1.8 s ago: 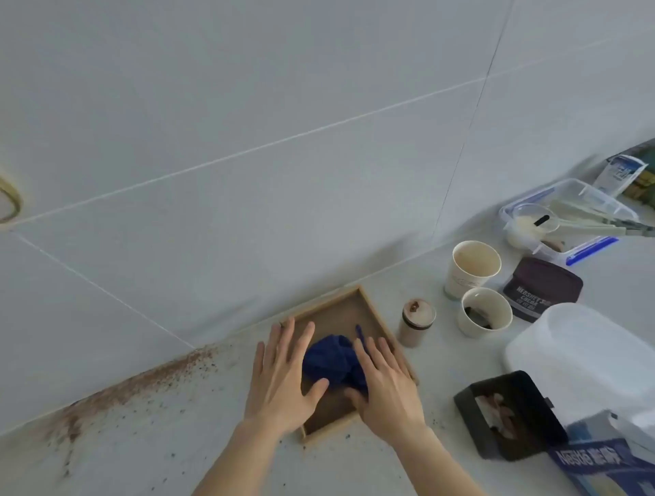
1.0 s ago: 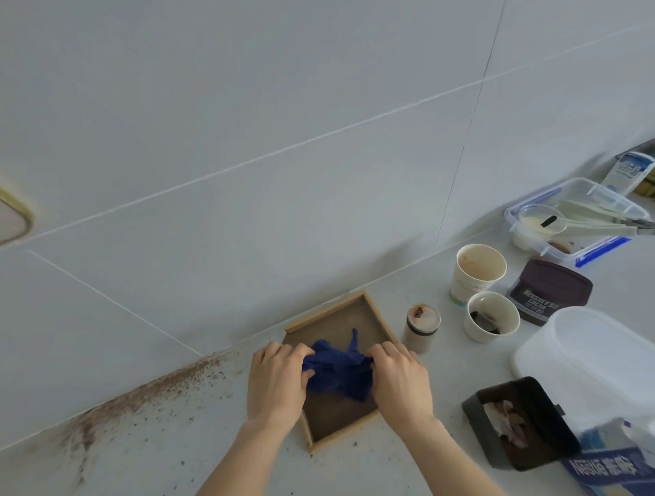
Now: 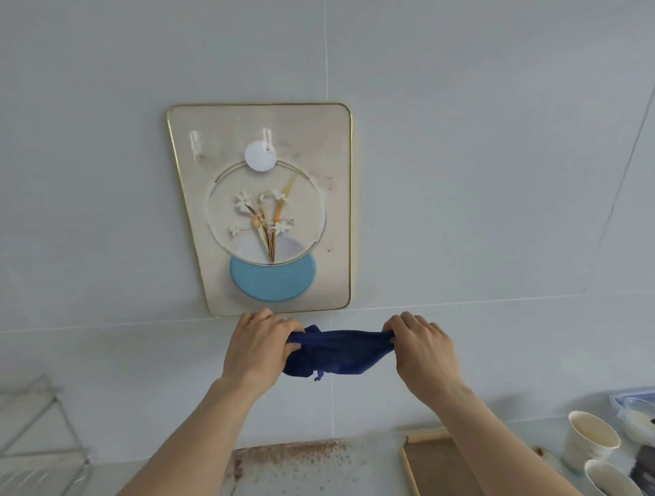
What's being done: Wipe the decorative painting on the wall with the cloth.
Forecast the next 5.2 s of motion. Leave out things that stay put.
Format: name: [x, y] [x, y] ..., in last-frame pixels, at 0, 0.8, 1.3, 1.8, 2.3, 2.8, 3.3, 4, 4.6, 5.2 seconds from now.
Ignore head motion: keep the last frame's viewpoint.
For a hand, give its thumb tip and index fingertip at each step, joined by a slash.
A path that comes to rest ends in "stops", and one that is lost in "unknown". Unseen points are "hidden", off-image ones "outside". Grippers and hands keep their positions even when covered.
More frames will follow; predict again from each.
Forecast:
dark blue cloth: [336, 352] [304, 304] [340, 253] [324, 248] [335, 215] [338, 275] [342, 190] [313, 187] [325, 197] [319, 165]
left hand: [300, 335]/[303, 328] [283, 272]/[290, 267] [287, 260]/[278, 226] [286, 232]/[287, 197] [287, 231]/[287, 197] [287, 231]/[288, 196] [300, 223]/[283, 179] [299, 232]/[278, 183] [299, 232]/[278, 182] [294, 228]/[261, 164]
right hand: [420, 353]/[395, 339] [313, 272]/[295, 281] [341, 267]/[345, 232] [332, 252]/[323, 240] [342, 219]/[339, 207] [346, 279]/[339, 276] [347, 202]/[341, 175] [326, 192]/[313, 179] [338, 203]/[329, 190] [324, 175]/[317, 151]

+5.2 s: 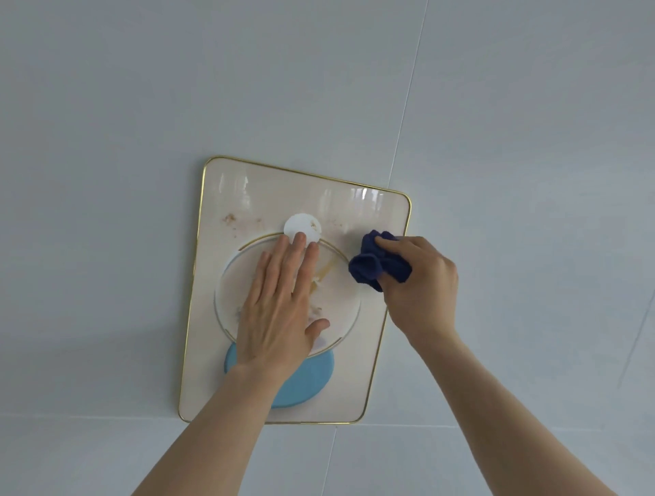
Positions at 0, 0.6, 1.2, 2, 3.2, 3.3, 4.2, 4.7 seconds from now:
dark blue cloth: [378, 259] [321, 223] [325, 249] [349, 308] [250, 235] [238, 211] [236, 259] [281, 291]
left hand: [324, 321]/[307, 242] [321, 322]/[288, 237] [320, 323]/[287, 239] [302, 318]/[286, 239] [262, 314]/[191, 227] stops
right hand: [378, 270]/[377, 242] [330, 232]/[323, 209] [338, 252]/[324, 236] [352, 315]/[343, 294] [263, 235]/[250, 219] [252, 218]/[241, 198] [248, 260]/[234, 246] [294, 294]/[281, 278]

